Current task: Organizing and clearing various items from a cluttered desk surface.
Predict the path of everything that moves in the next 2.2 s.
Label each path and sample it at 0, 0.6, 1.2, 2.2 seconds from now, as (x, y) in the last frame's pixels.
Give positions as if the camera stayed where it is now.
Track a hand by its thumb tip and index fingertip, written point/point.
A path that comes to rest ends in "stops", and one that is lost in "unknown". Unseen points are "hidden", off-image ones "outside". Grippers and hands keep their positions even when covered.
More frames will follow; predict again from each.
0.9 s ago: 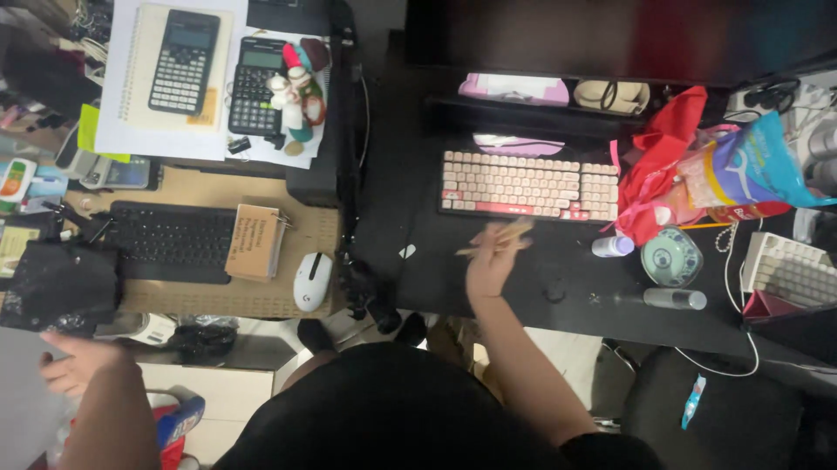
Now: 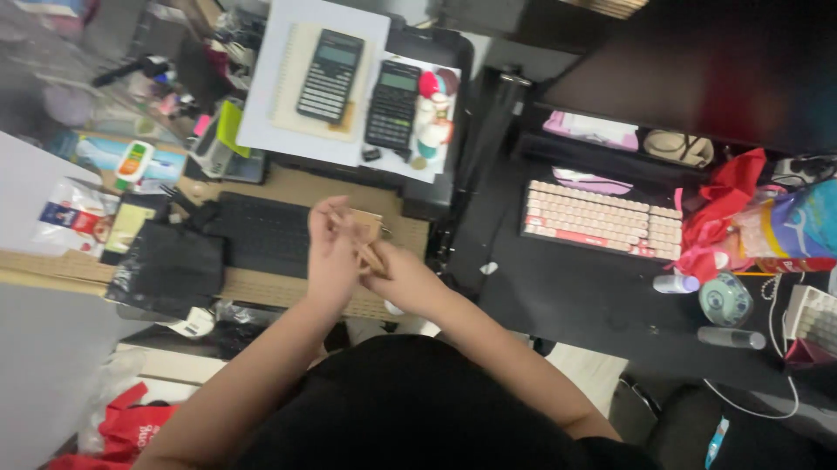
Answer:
bundle of wooden chopsticks: (362, 248) (308, 201) (327, 193) (333, 198)
left hand: (351, 224)/(337, 200) (250, 160)/(250, 156) (295, 182)/(300, 179) (293, 188)/(297, 182)
right hand: (365, 274)/(371, 245) (359, 200)/(348, 197) (359, 197)/(360, 194) (364, 210)/(373, 211)

